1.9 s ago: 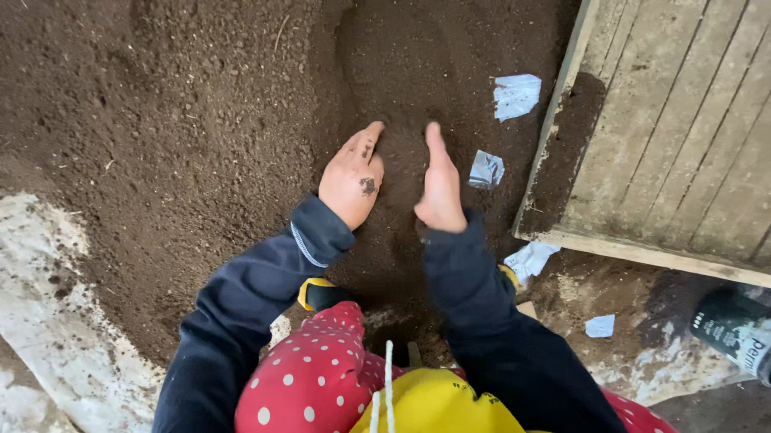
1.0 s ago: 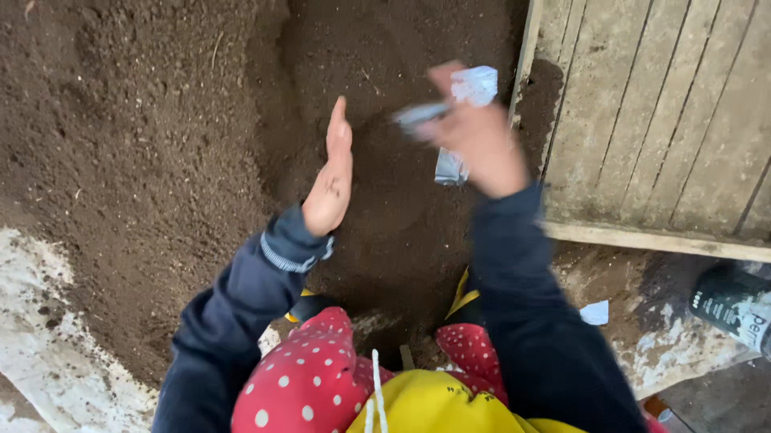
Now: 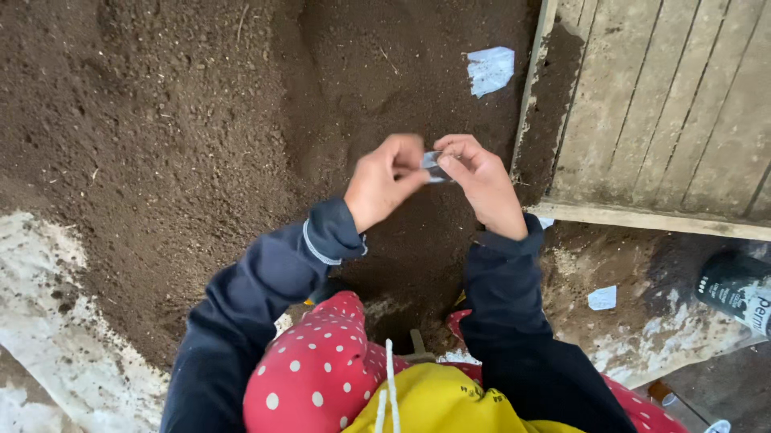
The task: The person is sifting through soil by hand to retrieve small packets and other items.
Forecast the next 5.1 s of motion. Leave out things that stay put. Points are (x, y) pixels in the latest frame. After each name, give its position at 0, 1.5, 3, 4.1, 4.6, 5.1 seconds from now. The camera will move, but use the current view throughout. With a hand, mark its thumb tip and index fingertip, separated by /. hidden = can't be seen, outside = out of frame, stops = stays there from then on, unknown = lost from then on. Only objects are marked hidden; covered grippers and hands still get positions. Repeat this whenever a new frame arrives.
small plastic seedling bag: (434, 167) hidden hidden (367, 116) (366, 122) (511, 59)
left hand: (429, 177)/(417, 136) (378, 126)/(368, 135) (350, 131)/(351, 92) (354, 136)/(351, 127) (336, 86)/(347, 74) (378, 102)/(372, 77)
right hand: (442, 157)/(441, 161) (411, 67)/(403, 54) (391, 128)/(387, 101) (397, 110)/(401, 103) (377, 124)/(360, 100) (512, 62)/(503, 63)

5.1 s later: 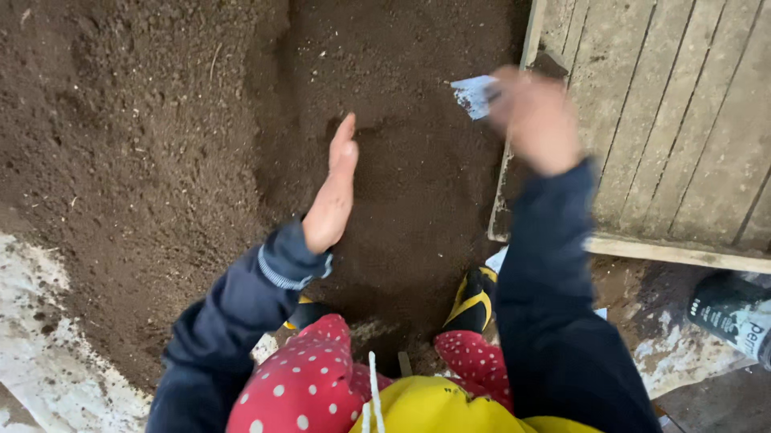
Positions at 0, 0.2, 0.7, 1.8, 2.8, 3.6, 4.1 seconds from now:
small plastic seedling bag: (494, 94) (552, 45) hidden hidden hidden hidden hidden
small plastic seedling bag: hidden hidden (473, 93) (365, 172) hidden hidden (337, 153)
left hand: (350, 150)/(348, 119) (347, 164)/(360, 138) (354, 185)/(376, 173) (351, 153)/(355, 149) (345, 176)/(342, 178) (328, 176)/(329, 143) (338, 186)/(335, 167)
right hand: (491, 104)/(482, 103) (560, 45)/(554, 29) (476, 98)/(480, 78) (370, 151)/(361, 146) (384, 108)/(372, 93) (374, 149)/(349, 109) (401, 112)/(379, 112)

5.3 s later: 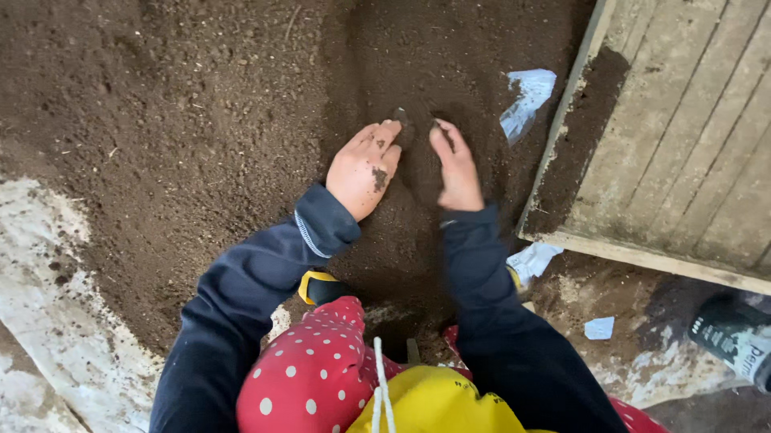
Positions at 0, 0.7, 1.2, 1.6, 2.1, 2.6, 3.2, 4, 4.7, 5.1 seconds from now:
small plastic seedling bag: (401, 129) (418, 144) (640, 20) (601, 48) hidden hidden hidden hidden hidden hidden
small plastic seedling bag: (517, 119) (517, 119) (517, 119) (517, 119) (471, 153) (439, 189) (400, 143) (393, 139) (386, 135) (395, 133)
left hand: (397, 158)/(396, 147) (406, 104)/(425, 111) (414, 126)/(424, 102) (419, 142)/(439, 121) (465, 190)/(435, 138) (434, 176)/(449, 160) (399, 149)/(395, 144) (390, 160)/(389, 161) (384, 158)/(386, 145) (384, 150)/(387, 135)
right hand: (428, 139)/(433, 117) (433, 155)/(427, 125) (631, 35)/(622, 15) (604, 57)/(621, 26) (487, 157)/(502, 137) (440, 182)/(435, 169) (449, 149)/(471, 142) outside (383, 14)/(372, 8) (443, 116)/(426, 107)

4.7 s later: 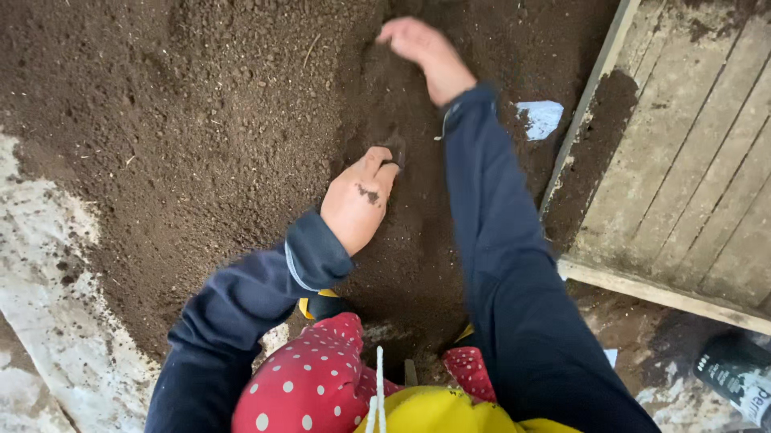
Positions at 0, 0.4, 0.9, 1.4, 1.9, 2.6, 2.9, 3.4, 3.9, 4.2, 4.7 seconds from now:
small plastic seedling bag: (393, 154) (402, 152) (414, 151) (419, 148) (413, 144) (650, 44) (621, 59) hidden hidden hidden hidden
small plastic seedling bag: hidden hidden hidden hidden hidden hidden hidden (536, 110) (450, 180) (438, 169) (418, 167)
left hand: (390, 176)/(392, 164) (390, 168)/(394, 154) (409, 175)/(406, 172) (405, 167)/(407, 162) (401, 147)/(394, 119) (397, 146)/(416, 116) (406, 147)/(431, 135) (441, 195)/(465, 184) (445, 176)/(438, 184) (431, 173)/(431, 175) (413, 168)/(416, 156)
right hand: (397, 40)/(386, 33) (450, 140)/(433, 130) (469, 164)/(460, 155) (453, 154)/(462, 133) (417, 147)/(414, 130) (647, 59)/(633, 49) (632, 65)/(622, 50) (558, 96)/(556, 94) (474, 159)/(460, 153) (435, 158)/(433, 155) (423, 172)/(414, 168)

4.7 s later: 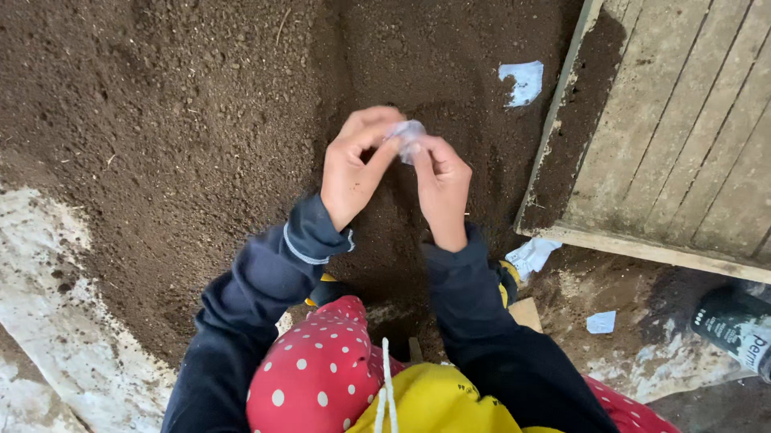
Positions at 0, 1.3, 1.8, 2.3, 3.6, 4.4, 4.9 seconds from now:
small plastic seedling bag: (407, 140) hidden (386, 135) hidden (397, 108) (390, 130) (579, 30)
left hand: (401, 141)/(404, 129) (390, 145)/(381, 149) (386, 148)/(381, 147) (391, 141)/(386, 131) (390, 139)/(389, 121) (372, 86)/(392, 88) (376, 94)/(397, 77)
right hand: (412, 145)/(403, 141) (427, 57)/(411, 46) (414, 20)/(393, 22) (364, 21)/outside (406, 120)/(396, 84) (408, 128)/(392, 109) (573, 53)/(567, 23)

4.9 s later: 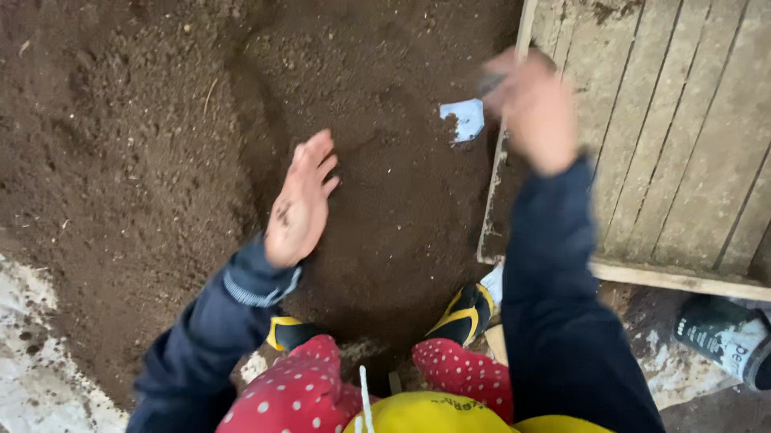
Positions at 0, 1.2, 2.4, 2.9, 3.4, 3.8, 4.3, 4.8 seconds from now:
small plastic seedling bag: hidden (362, 218) (321, 192) (323, 178) (315, 191) (318, 186) (322, 180) (325, 174)
left hand: (296, 158)/(325, 135) (359, 211)/(359, 205) (335, 223)/(323, 214) (336, 213)/(327, 200) (318, 198)/(312, 197) (302, 194)/(312, 182) (316, 197)/(309, 161) (321, 206)/(324, 193)
right hand: (492, 102)/(481, 77) (367, 224)/(381, 208) (394, 247)/(418, 230) (355, 135)/(347, 121) (366, 129)/(361, 112) (295, 75)/(280, 48) (351, 172)/(338, 158) (358, 227)/(372, 180)

